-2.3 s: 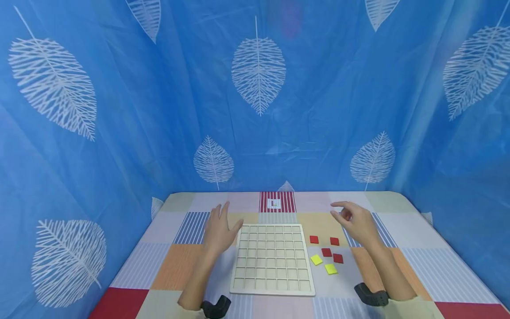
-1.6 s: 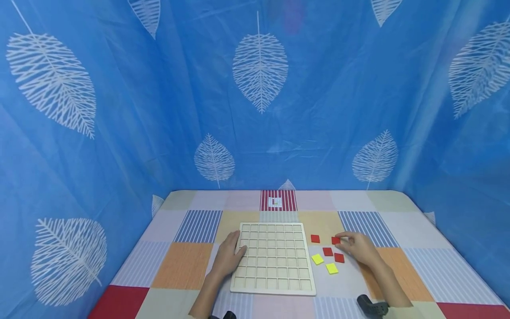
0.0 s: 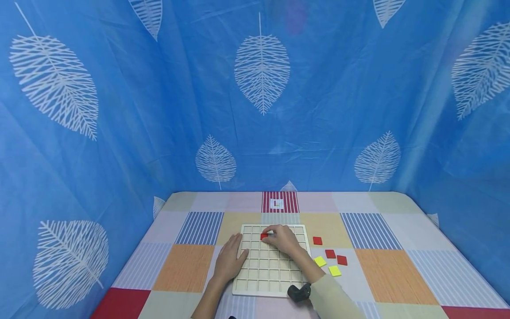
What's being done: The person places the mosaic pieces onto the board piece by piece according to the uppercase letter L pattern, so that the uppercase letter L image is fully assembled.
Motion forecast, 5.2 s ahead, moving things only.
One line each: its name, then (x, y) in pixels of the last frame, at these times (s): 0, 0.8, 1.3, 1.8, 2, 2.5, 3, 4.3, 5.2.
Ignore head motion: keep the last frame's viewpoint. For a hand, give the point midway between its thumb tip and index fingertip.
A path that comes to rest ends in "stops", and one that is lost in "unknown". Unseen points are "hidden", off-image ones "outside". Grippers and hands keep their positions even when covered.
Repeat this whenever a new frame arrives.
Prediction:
red square tile: (317, 240) (317, 239) (307, 233) (270, 242) (265, 245) stops
red square tile: (330, 253) (330, 253) (330, 253) (330, 253) (330, 253) (330, 253) hidden (324, 248) (267, 253)
right hand: (263, 238) (319, 240) (309, 236) (272, 245) (267, 247) (265, 246) (288, 240) (327, 251) (269, 255)

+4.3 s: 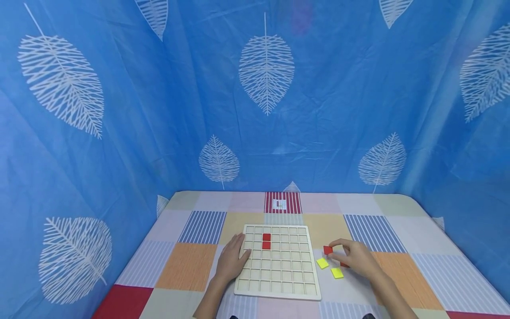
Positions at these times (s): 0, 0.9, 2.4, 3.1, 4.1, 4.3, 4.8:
red square tile: (328, 250) (269, 254) stops
red square tile: (344, 265) (344, 265) (344, 265) (335, 256) (268, 264) stops
right hand: (331, 253) (272, 256) (343, 258) (337, 258) (270, 267) (268, 266) (274, 265)

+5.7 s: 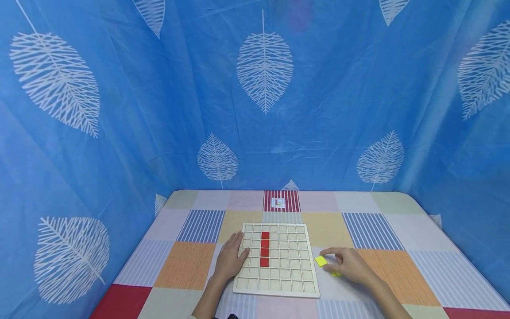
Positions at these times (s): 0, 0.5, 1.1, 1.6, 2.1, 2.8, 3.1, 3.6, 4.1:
yellow square tile: (320, 261) (317, 255) (282, 261) (274, 262) stops
yellow square tile: (336, 274) (336, 274) (336, 274) (336, 274) (336, 274) (336, 274) (335, 269) (311, 256) (288, 262)
right hand: (323, 262) (319, 258) (285, 264) (277, 265) (292, 262) (336, 269) (338, 271) (314, 260) (291, 265)

